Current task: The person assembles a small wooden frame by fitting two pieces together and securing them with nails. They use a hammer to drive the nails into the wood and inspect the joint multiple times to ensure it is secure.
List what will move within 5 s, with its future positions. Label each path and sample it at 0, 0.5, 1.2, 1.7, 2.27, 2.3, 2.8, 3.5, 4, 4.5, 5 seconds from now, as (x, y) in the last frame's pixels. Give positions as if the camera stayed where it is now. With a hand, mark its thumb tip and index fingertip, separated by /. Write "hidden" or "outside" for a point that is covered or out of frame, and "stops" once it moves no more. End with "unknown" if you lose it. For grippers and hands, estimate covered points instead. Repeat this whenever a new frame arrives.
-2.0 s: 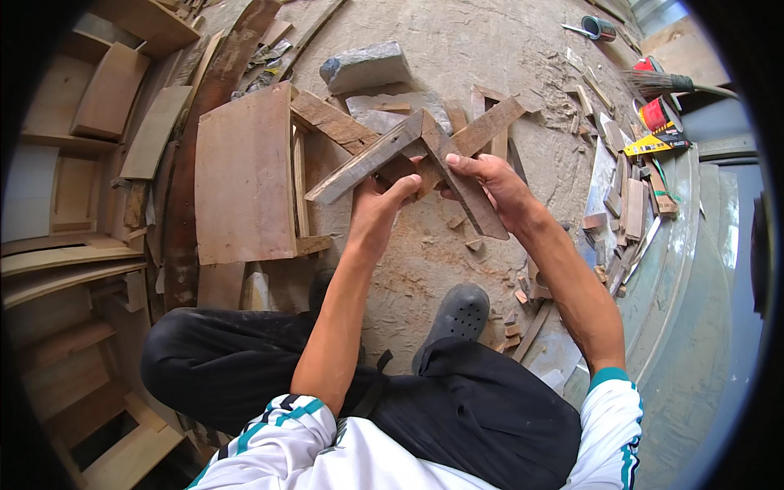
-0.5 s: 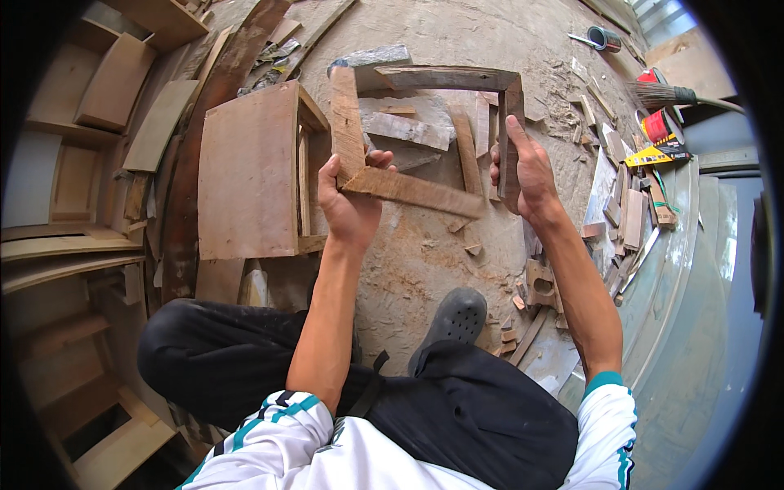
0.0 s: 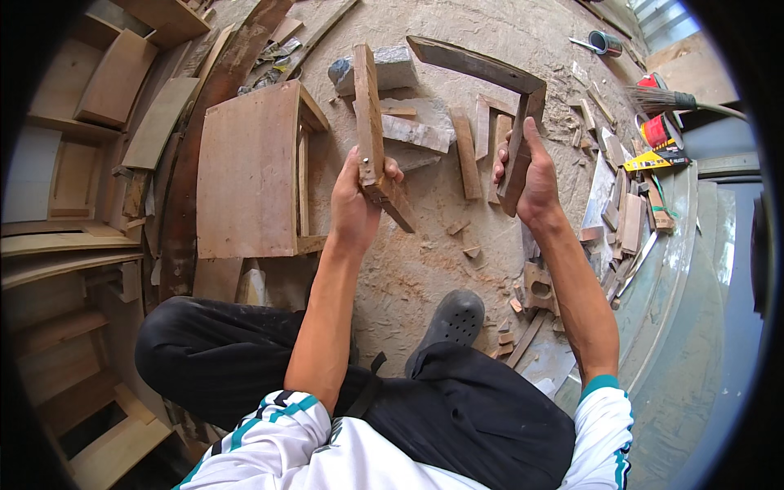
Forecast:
dark grey-brown L-shaped wooden frame piece: (529, 89) (489, 101) (526, 103) (508, 106) (491, 93) (490, 93) (391, 123) (391, 132) (371, 138) (385, 135) (393, 141)
light brown L-shaped wooden frame piece: (374, 181) (431, 184) (466, 167) (446, 178) (411, 171) (411, 171) (428, 165) (413, 164) (414, 173) (416, 176) (409, 189)
left hand: (354, 151)/(383, 145) (430, 175)/(419, 140) (388, 170)/(405, 202) (408, 162)/(416, 155) (370, 158)/(383, 145) (371, 160)/(384, 144) (395, 176)/(407, 149) (367, 176)/(381, 137) (378, 172)/(391, 150) (374, 165)/(385, 144) (379, 172)/(382, 156)
right hand: (530, 119)/(507, 139) (473, 152)/(472, 157) (484, 149)/(491, 146) (476, 157)/(483, 155) (489, 149)/(479, 142) (490, 151)/(478, 139) (406, 210)/(425, 156) (375, 230)/(415, 170) (413, 172)/(435, 127) (459, 163)/(466, 135) (456, 179)/(469, 153)

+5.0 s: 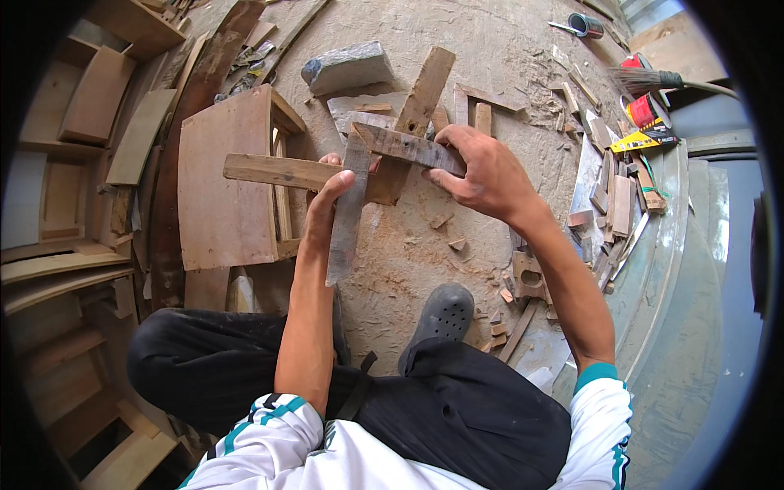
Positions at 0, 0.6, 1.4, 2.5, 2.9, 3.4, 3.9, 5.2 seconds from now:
dark grey-brown L-shaped wooden frame piece: (363, 138) (404, 181) (392, 214) (386, 219) (386, 217) (395, 205) (394, 206) (394, 229)
light brown L-shaped wooden frame piece: (383, 186) (409, 218) (390, 235) (385, 242) (384, 240) (393, 230) (393, 230) (402, 225)
left hand: (349, 172)/(354, 155) (387, 202)/(384, 195) (378, 223)/(350, 215) (373, 226)/(348, 219) (372, 226)/(349, 212) (381, 210)/(358, 198) (375, 232)/(371, 207) (368, 248)/(368, 227)
right hand: (431, 172)/(443, 144) (441, 206)/(434, 199) (454, 218)/(465, 222) (459, 213)/(450, 184) (460, 217)/(454, 197) (469, 197)/(455, 178) (411, 243)/(427, 219) (441, 213)/(433, 205)

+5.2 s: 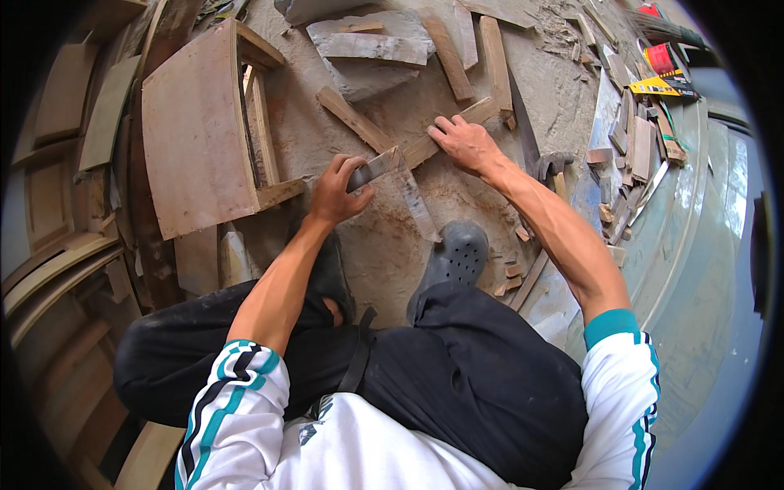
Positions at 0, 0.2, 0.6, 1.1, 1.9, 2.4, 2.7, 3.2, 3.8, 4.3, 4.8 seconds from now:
dark grey-brown L-shaped wooden frame piece: (394, 162) (393, 174) (400, 172) (392, 162) (424, 123) (398, 155) (405, 197) (405, 197) (389, 156) (431, 188) (420, 164)
light brown L-shaped wooden frame piece: (403, 157) (419, 158) (431, 142) (438, 121) (455, 123) (440, 145) (421, 144) (388, 159) (407, 164) (410, 175) (407, 189)
left hand: (367, 185)/(364, 161) (365, 195)/(364, 171) (373, 190)/(371, 167) (369, 185)/(357, 173) (435, 159)/(397, 147) (416, 173)/(384, 169) (396, 131)/(410, 162) (398, 146)/(390, 134) (354, 157)/(356, 139) (385, 181)/(381, 164) (392, 168)/(382, 165)
right hand: (448, 142)/(438, 134) (464, 139)/(449, 126) (483, 141)/(473, 116) (489, 132)/(483, 102) (501, 138)/(499, 110) (493, 149)/(481, 122) (469, 143)/(468, 115) (461, 131)/(458, 133) (450, 207)/(446, 172) (466, 194)/(451, 164) (457, 191)/(437, 166)

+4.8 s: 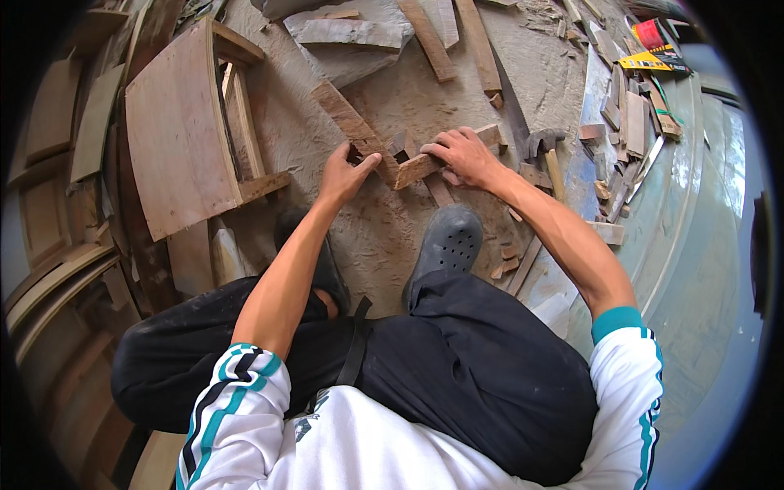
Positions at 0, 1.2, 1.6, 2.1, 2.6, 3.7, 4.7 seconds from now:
dark grey-brown L-shaped wooden frame piece: (405, 147) (401, 148) (432, 181) (432, 181) (444, 129) (421, 136) (400, 147)
light brown L-shaped wooden frame piece: (394, 174) (397, 181) (398, 165) (293, 97) (307, 123) (401, 150) (394, 173)
left hand: (377, 153)/(368, 151) (371, 161)/(357, 154) (410, 182)/(396, 140) (317, 70)/(309, 79) (307, 102)/(307, 111) (392, 153)/(395, 149) (353, 148)/(340, 149)
right hand: (446, 173)/(424, 149) (427, 180)/(428, 150) (428, 169)/(428, 131) (432, 163)/(446, 149) (482, 157)/(489, 135) (399, 197)/(421, 178) (431, 177)/(435, 151)

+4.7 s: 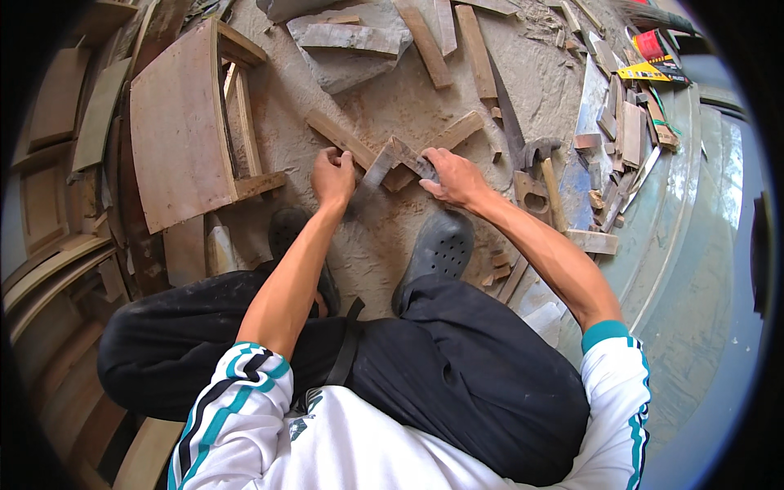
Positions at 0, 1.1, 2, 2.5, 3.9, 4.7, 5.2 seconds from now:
left hand: (349, 151)/(337, 152) (385, 178)/(375, 155) (391, 173)/(385, 151) (375, 171)/(370, 149) (372, 159)/(369, 150) (370, 164)/(363, 157) (369, 167)/(363, 160)
right hand: (425, 182)/(429, 156) (417, 192)/(429, 172) (417, 184)/(433, 162) (398, 185)/(419, 165) (411, 173)/(416, 158) (411, 177)/(412, 164) (408, 178)/(414, 166)

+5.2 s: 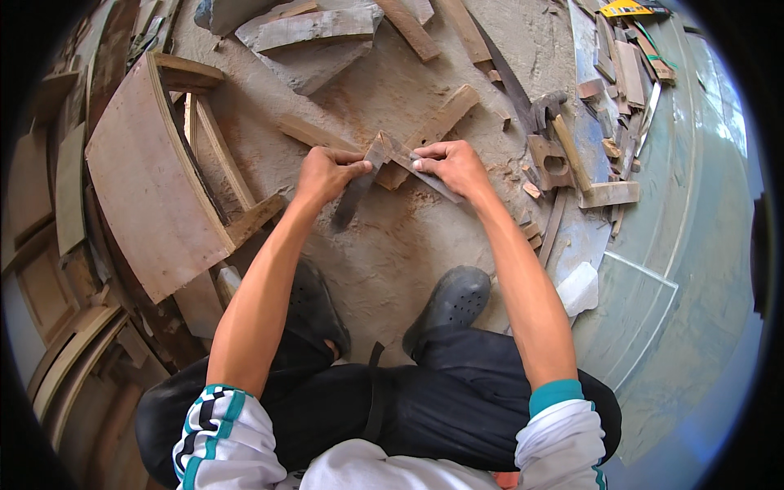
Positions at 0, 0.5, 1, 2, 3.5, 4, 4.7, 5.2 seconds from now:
left hand: (369, 166)/(360, 159) (367, 161)/(358, 155) (368, 158)/(361, 153) (375, 174)/(361, 151) (409, 147)/(374, 121) stops
right hand: (415, 167)/(417, 153) (412, 161)/(415, 151) (412, 159)/(417, 150) (411, 157)/(415, 146) (420, 150)/(421, 145) (577, 116)/(577, 105) (588, 109)/(589, 107) (591, 118)/(589, 104)

